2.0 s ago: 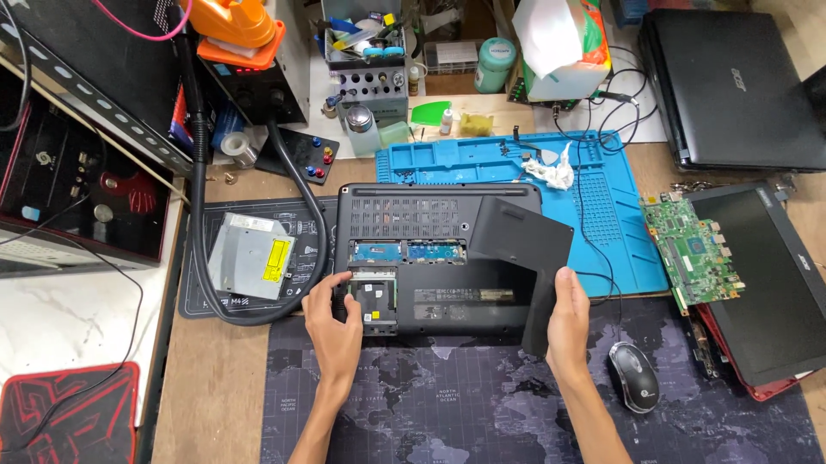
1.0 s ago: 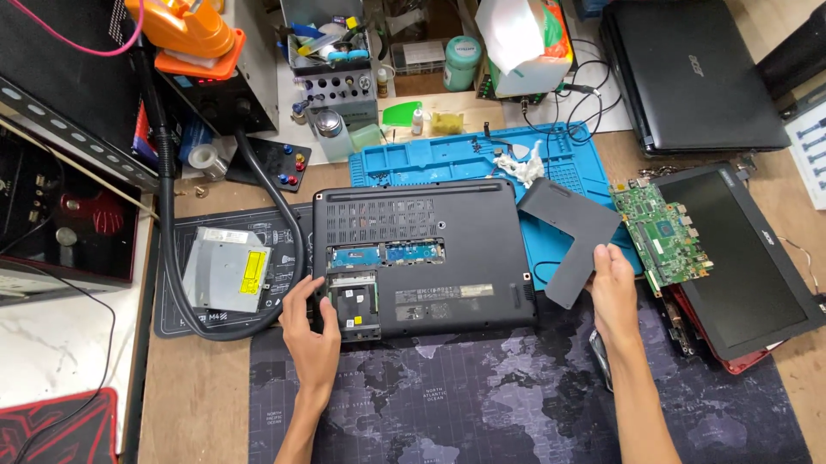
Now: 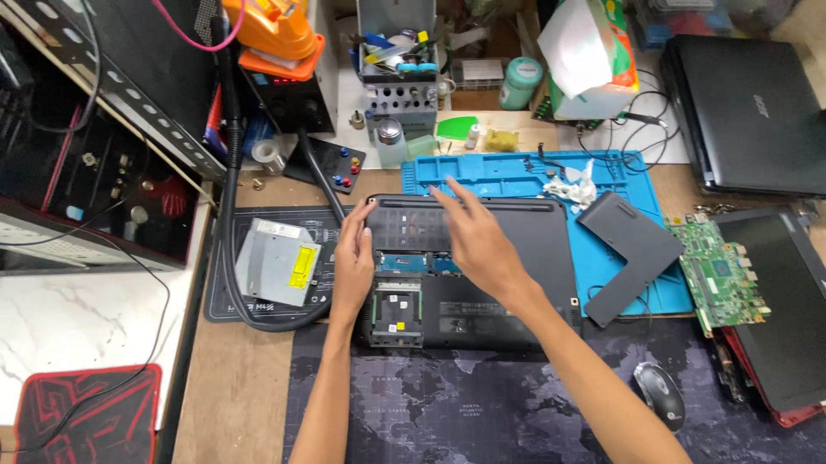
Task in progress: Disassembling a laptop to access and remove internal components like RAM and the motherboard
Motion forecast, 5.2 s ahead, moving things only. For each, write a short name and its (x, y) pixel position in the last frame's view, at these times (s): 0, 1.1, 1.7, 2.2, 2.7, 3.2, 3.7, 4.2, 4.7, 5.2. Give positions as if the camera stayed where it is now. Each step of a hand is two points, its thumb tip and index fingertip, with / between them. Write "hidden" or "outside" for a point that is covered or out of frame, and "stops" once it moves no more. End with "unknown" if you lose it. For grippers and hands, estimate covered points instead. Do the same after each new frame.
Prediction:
thin dark screwdriver with blue cap: hidden (558, 230) (565, 254) (563, 258) (559, 253) (567, 248) (561, 242) stops
left hand: (367, 232)/(377, 204) (377, 252)/(376, 224) (377, 294)/(372, 261) (405, 220)/(403, 214) (419, 186)/(419, 184) (436, 197)/(434, 203) (478, 254)/(479, 249) (479, 258)/(481, 254) (479, 260)/(482, 257) (479, 263)/(484, 261)
right hand: (456, 221)/(431, 191) (560, 216)/(575, 190) (567, 240)/(562, 225) (565, 240)/(557, 224) (562, 237)/(556, 224) (587, 234)/(586, 227) (585, 236)/(592, 231) stops

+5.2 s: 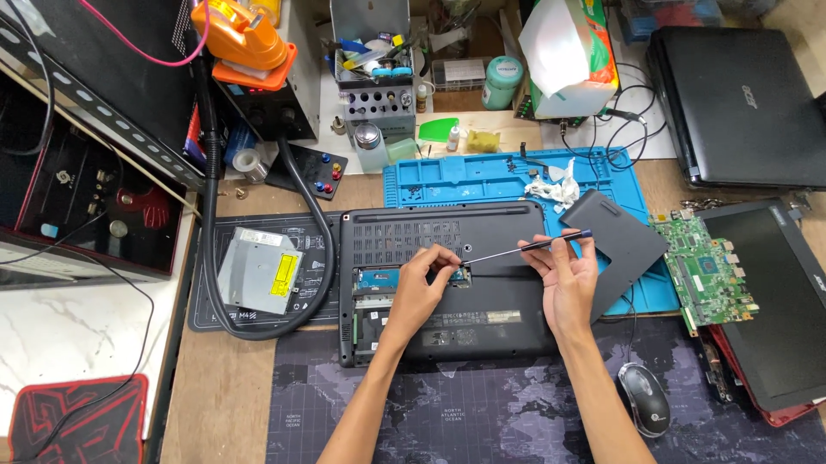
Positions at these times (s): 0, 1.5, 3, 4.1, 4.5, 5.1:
thin dark screwdriver with blue cap: (538, 244) (396, 183) (312, 182) stops
left hand: (455, 266)/(459, 264) (324, 251)/(326, 219) (325, 250)/(320, 217) (326, 250)/(321, 217) (325, 251)/(321, 217) (326, 260)/(323, 220)
right hand: (559, 241)/(566, 233) (397, 185)/(421, 160) (302, 175)/(309, 157) stops

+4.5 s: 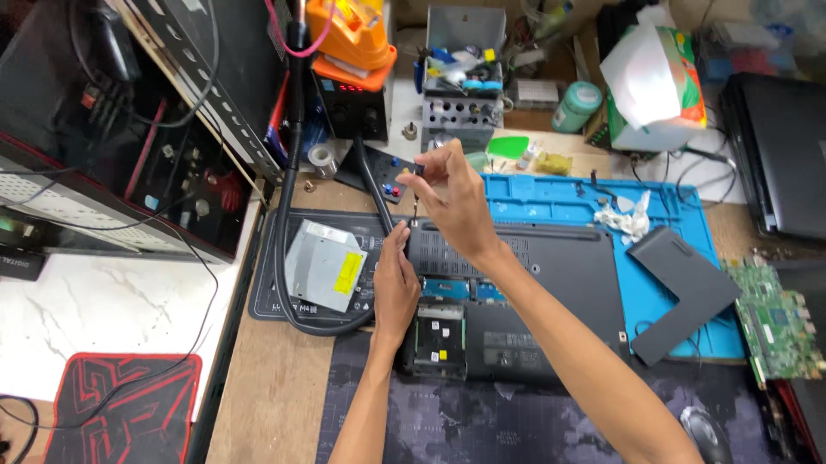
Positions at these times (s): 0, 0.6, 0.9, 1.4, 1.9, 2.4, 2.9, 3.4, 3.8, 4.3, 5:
thin dark screwdriver with blue cap: (417, 187) (416, 188) (418, 187) (419, 187) (415, 187) (422, 188) (419, 186) (418, 187) (416, 186) (410, 185) (629, 335)
left hand: (401, 257)/(404, 222) (399, 266)/(403, 226) (400, 268)/(403, 226) (401, 267)/(404, 226) (401, 267)/(402, 225) (401, 265)/(404, 224) (400, 265)/(403, 225) (401, 265)/(404, 225) (401, 264)/(403, 225) (402, 264)/(407, 225) (417, 281)/(429, 253)
right hand: (406, 178)/(419, 162) (406, 179)/(419, 163) (409, 178)/(417, 161) (409, 180)/(420, 165) (409, 176)/(413, 162) (408, 179)/(422, 164) (406, 180)/(419, 165) (412, 178)/(421, 163) (408, 176)/(411, 159) (402, 188)/(407, 163) (614, 286)/(608, 311)

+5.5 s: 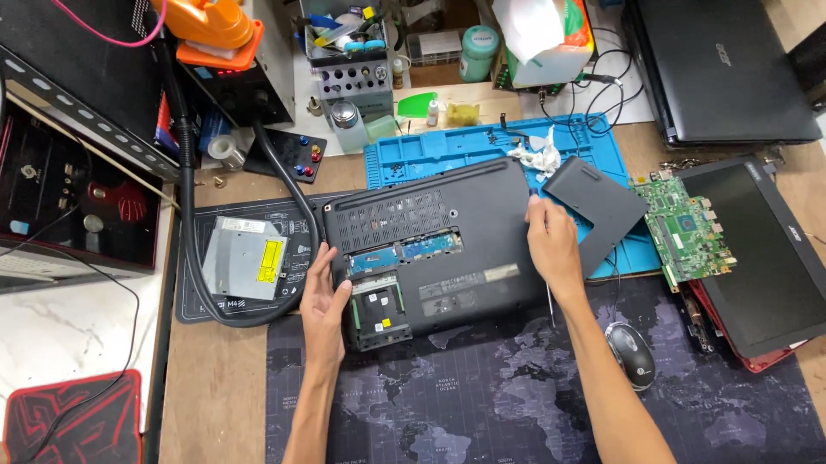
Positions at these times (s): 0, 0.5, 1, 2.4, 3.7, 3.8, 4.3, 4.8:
thin dark screwdriver with blue cap: (542, 251) (540, 234) (591, 227) (620, 247) (588, 270) (610, 269) (585, 277) (581, 276)
left hand: (351, 283)/(335, 251) (368, 312)/(370, 293) (377, 222)/(380, 214) (422, 204)/(420, 210) (471, 272)/(460, 241) (500, 287)/(479, 233) (513, 315)/(515, 260) (514, 314)/(515, 260)
right hand: (531, 199)/(529, 225) (525, 178)/(527, 208) (600, 185)/(584, 191) (662, 242)/(655, 233) (618, 276)/(653, 259) (630, 274)/(683, 271) (595, 285)/(618, 274) (593, 283)/(622, 280)

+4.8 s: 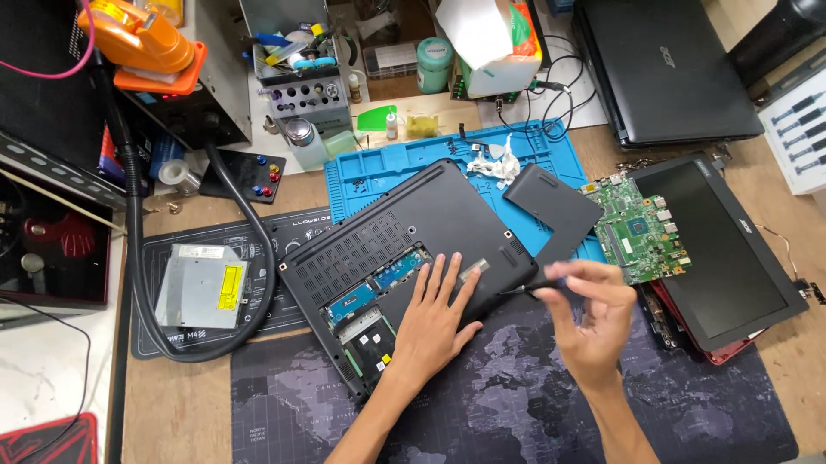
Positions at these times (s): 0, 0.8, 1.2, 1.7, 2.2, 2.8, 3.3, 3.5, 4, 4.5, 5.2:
thin dark screwdriver with blue cap: (538, 285) (540, 285) (538, 286) (536, 277) (540, 261) (536, 261) (529, 260) (528, 260) (521, 259) (451, 227) (446, 232)
left hand: (483, 322)/(480, 269) (483, 323)/(480, 270) (483, 323)/(480, 269) (397, 235)/(398, 217) (350, 185)/(363, 186) (356, 189)/(355, 191) (344, 195)/(353, 189) (344, 197)/(352, 188) (324, 210)/(327, 212) (366, 260)/(366, 252) (368, 261)/(374, 260)
right hand: (550, 290)/(576, 287) (554, 286)/(580, 285) (551, 290)/(584, 284) (544, 286)/(567, 281) (542, 273)/(561, 263) (537, 271)/(558, 261) (528, 271)/(547, 260) (528, 270)/(547, 259) (516, 266)/(539, 243) (478, 217)/(480, 207) (472, 224)/(476, 212)

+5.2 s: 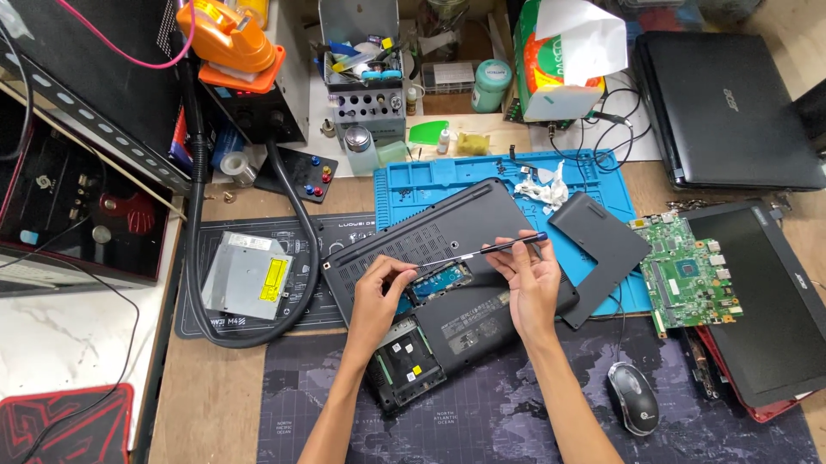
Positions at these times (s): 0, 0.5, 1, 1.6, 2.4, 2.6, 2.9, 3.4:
thin dark screwdriver with blue cap: (492, 249) (493, 251) (575, 160) (532, 128) (531, 126) (527, 130) stops
left hand: (413, 269)/(419, 269) (411, 269)/(418, 269) (433, 285)/(417, 248) stops
right hand: (520, 244)/(524, 233) (517, 246)/(521, 239) (577, 162)/(622, 142) (537, 125)/(554, 99) (535, 108)/(550, 103) (534, 108)/(548, 99) (530, 112)/(544, 101) (534, 114)/(554, 102)

